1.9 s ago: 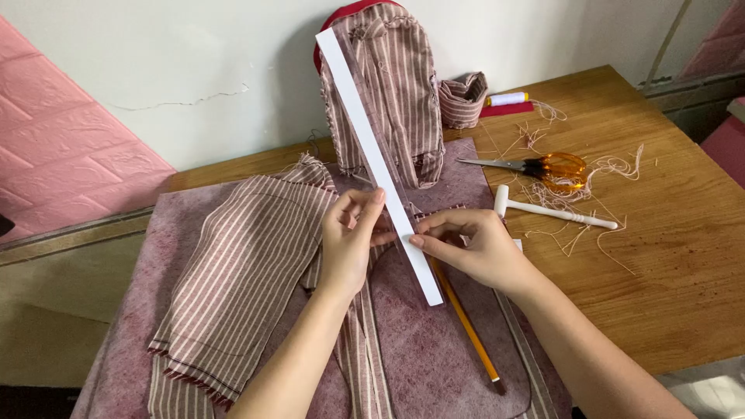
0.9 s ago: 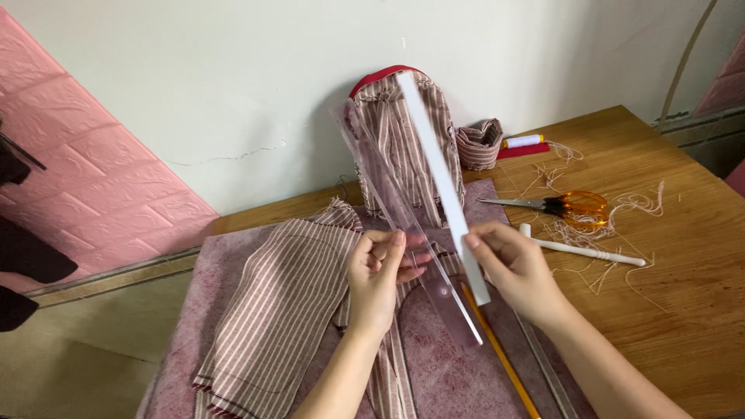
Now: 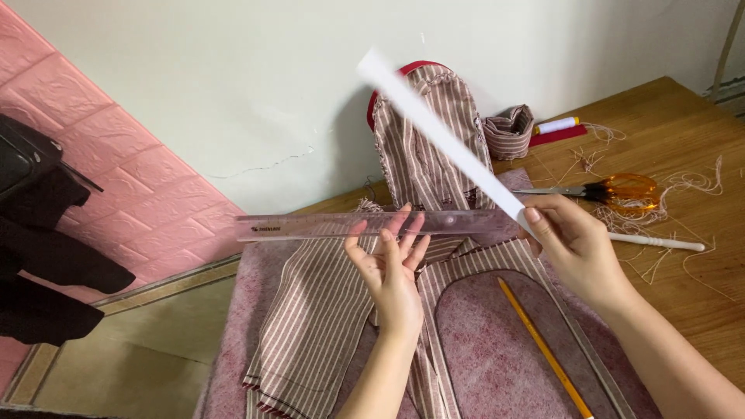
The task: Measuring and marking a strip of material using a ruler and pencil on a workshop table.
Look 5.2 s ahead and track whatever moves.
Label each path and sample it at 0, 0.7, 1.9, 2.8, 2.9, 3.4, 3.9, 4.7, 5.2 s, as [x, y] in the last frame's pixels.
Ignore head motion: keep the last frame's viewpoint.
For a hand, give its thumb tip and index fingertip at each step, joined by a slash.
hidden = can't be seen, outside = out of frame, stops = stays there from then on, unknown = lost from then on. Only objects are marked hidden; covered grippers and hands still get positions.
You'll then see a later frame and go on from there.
white paper strip: [454, 149] [437, 210] [417, 228] [434, 215] [437, 214] [447, 215] stops
clear plastic ruler: [372, 225] [385, 222] [393, 222] [427, 217] [431, 216] [447, 206] stops
left hand: [383, 238]/[374, 225] [394, 237]/[383, 221] [395, 237]/[384, 219] [318, 229]/[328, 222] [318, 228]/[332, 223] [327, 222]/[333, 214] [327, 222]/[343, 227] [336, 223]/[329, 211] [336, 223]/[327, 212]
right hand: [529, 218]/[519, 213] [507, 244]/[505, 237] [515, 226]/[505, 194] [528, 219]/[530, 203] [530, 216]/[536, 199] [538, 207]/[556, 191] stops

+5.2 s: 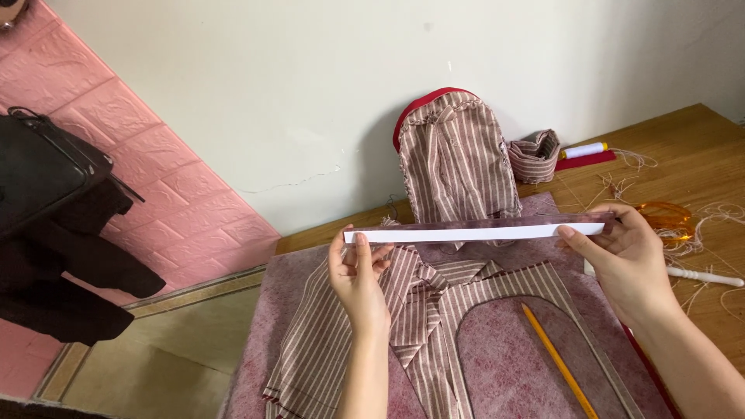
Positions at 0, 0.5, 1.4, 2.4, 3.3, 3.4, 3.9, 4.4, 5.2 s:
white paper strip: [474, 234] [474, 234] [475, 234] [459, 241] [459, 241] [458, 241] [456, 243] [446, 247] [444, 247]
clear plastic ruler: [477, 226] [478, 225] [477, 225] [462, 233] [460, 233] [460, 233] [456, 234] [446, 237] [444, 238]
left hand: [361, 241]/[353, 230] [362, 241]/[353, 225] [363, 241]/[360, 230] [432, 248]/[419, 236] [420, 246]/[418, 238] [421, 246]/[419, 238] [432, 250]/[420, 238] [442, 252]/[414, 246] [440, 252]/[412, 239]
right hand: [567, 232]/[589, 216] [569, 232]/[591, 214] [572, 228]/[587, 215] [555, 240]/[570, 224] [554, 239]/[572, 223] [553, 239]/[571, 224] [552, 240]/[570, 224] [543, 246]/[560, 232] [539, 248]/[550, 236]

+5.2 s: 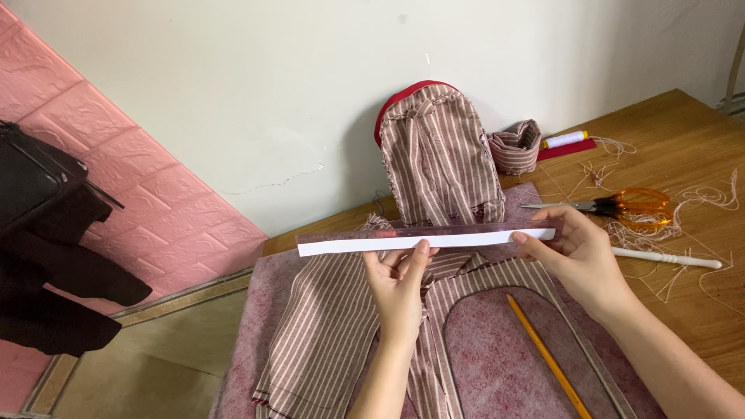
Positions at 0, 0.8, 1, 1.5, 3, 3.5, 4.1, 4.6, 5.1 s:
white paper strip: [427, 241] [435, 243] [473, 221] [496, 193] [351, 261] [451, 261] [458, 263] [439, 262] [428, 253]
clear plastic ruler: [427, 233] [435, 234] [474, 243] [574, 287] [352, 272] [405, 260] [412, 263] [402, 267] [397, 263]
left hand: [423, 246]/[396, 235] [430, 251]/[411, 238] [463, 266]/[450, 245] [460, 263]/[525, 293] [357, 256]/[373, 261] [387, 246]/[408, 255] [405, 246]/[416, 239] [382, 256]/[409, 253] [360, 254]/[398, 245]
right hand: [521, 239]/[532, 226] [531, 236]/[536, 219] [566, 216]/[574, 191] [590, 204]/[600, 184] [430, 293]/[417, 273] [486, 277]/[473, 254] [491, 278]/[477, 248] [499, 270]/[486, 237] [506, 257]/[501, 235]

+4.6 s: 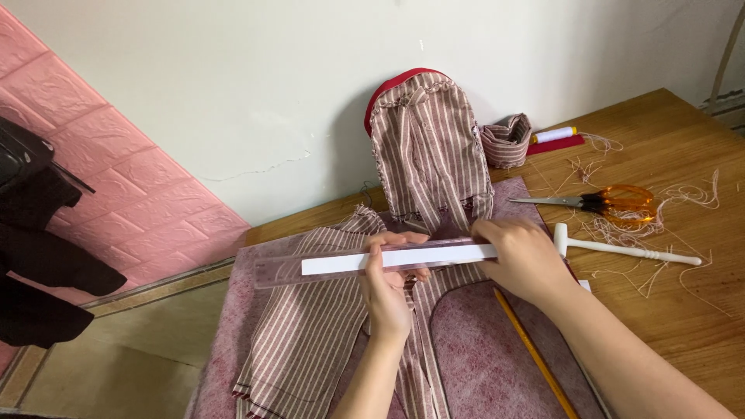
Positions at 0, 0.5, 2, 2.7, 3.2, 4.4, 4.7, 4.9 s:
white paper strip: [427, 255] [417, 246] [400, 257] [412, 258] [415, 257] [426, 258] [412, 254] [404, 251]
clear plastic ruler: [390, 260] [385, 255] [391, 258] [401, 259] [403, 258] [417, 264] [402, 258] [396, 250]
left hand: [371, 248]/[398, 245] [348, 245]/[387, 237] [365, 242]/[398, 244] [384, 241]/[410, 245] [380, 242]/[412, 243] [399, 245]/[432, 248] [376, 239]/[412, 239] [361, 235]/[400, 240]
right hand: [487, 263]/[474, 230] [494, 251]/[490, 229] [483, 258]/[485, 249] [481, 258]/[474, 235] [470, 261]/[463, 233] [454, 274]/[446, 237] [438, 276]/[428, 235] [451, 263]/[442, 244]

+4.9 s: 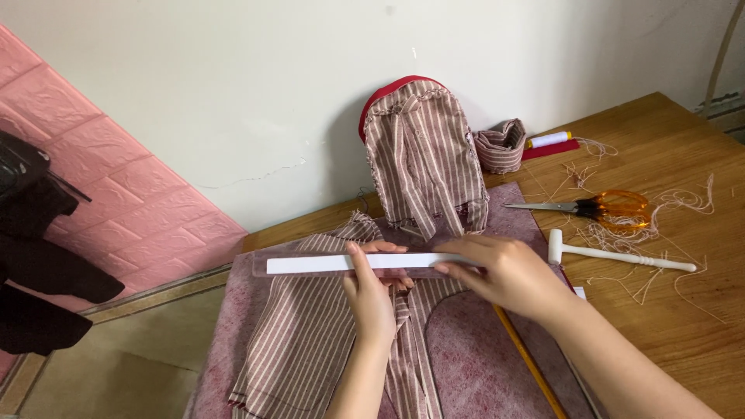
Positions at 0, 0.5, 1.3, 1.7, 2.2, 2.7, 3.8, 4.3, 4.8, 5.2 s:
white paper strip: [396, 261] [399, 243] [417, 229] [416, 232] [416, 225] [422, 225] stops
clear plastic ruler: [388, 260] [401, 236] [398, 239] [399, 239] [401, 237] [405, 238] [407, 236] [407, 237] stops
left hand: [353, 245]/[391, 249] [408, 248]/[402, 227] [408, 248]/[406, 237] [408, 247]/[408, 238] [411, 248]/[411, 239] [411, 250]/[414, 237] [407, 247]/[412, 235] stops
right hand: [442, 273]/[434, 253] [430, 267]/[432, 274] [445, 271]/[439, 267] [443, 275]/[435, 266] [443, 272]/[435, 260] stops

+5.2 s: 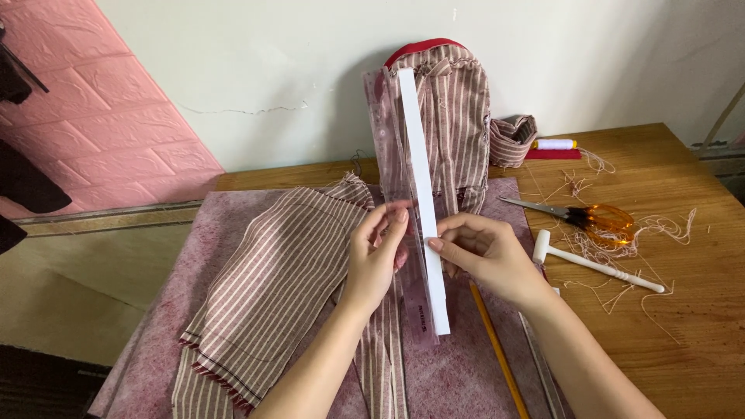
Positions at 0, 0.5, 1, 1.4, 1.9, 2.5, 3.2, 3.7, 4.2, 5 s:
white paper strip: [425, 201] [440, 198] [452, 173] [441, 170] [429, 169] [385, 184] [317, 257] [301, 274] [286, 307] [442, 188]
clear plastic ruler: [403, 208] [378, 204] [398, 223] [392, 224] [392, 226] [392, 240] [392, 236] [389, 237] [387, 238] [374, 206]
left hand: [404, 215]/[409, 208] [379, 205]/[393, 196] [395, 212]/[408, 208] [382, 208]/[396, 202] [382, 208]/[396, 204] [382, 209]/[394, 207] [386, 207]/[405, 204] [384, 206]/[404, 205] [382, 209]/[404, 206] [375, 210]/[387, 186]
right hand: [435, 244]/[431, 234] [447, 237]/[442, 229] [440, 240]/[434, 234] [437, 249]/[429, 245] [433, 258]/[424, 251] [421, 273]/[411, 262] [412, 294]/[406, 282] [409, 298]/[402, 289] [402, 309]/[398, 299] [454, 222]/[453, 223]

